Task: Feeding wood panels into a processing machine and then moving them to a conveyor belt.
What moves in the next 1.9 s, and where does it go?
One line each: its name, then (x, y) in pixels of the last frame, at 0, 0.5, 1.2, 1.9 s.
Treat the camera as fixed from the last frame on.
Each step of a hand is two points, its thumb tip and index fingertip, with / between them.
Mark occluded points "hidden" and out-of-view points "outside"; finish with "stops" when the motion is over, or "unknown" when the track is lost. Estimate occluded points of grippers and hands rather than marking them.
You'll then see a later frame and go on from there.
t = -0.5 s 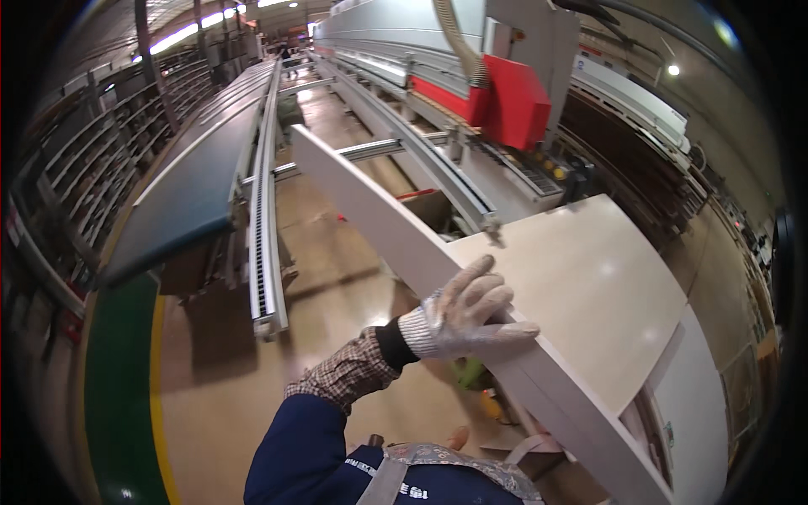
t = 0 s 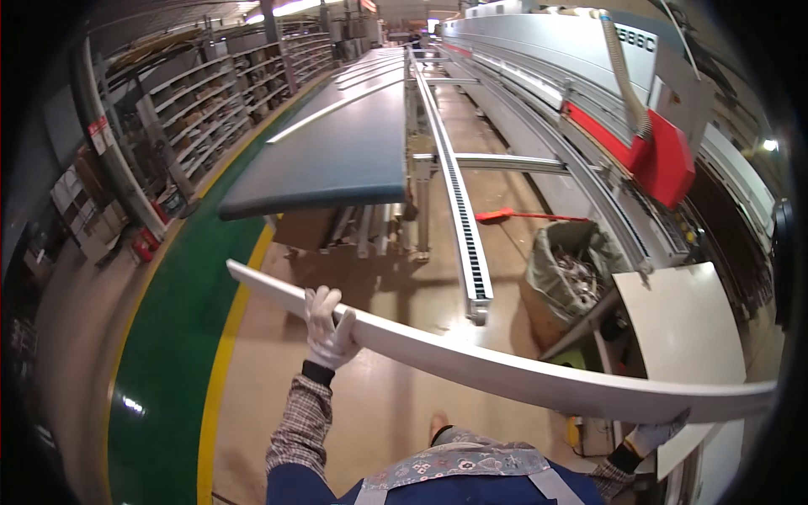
long narrow white wood panel: (505, 372) (412, 249) (294, 211) (306, 149)
left hand: (356, 322)/(353, 309) (263, 369)/(241, 346) (215, 358)/(203, 337) (281, 204)/(268, 186)
right hand: (680, 405)/(686, 394) (458, 223)/(454, 218) (293, 216)/(291, 220) (372, 278)/(370, 281)

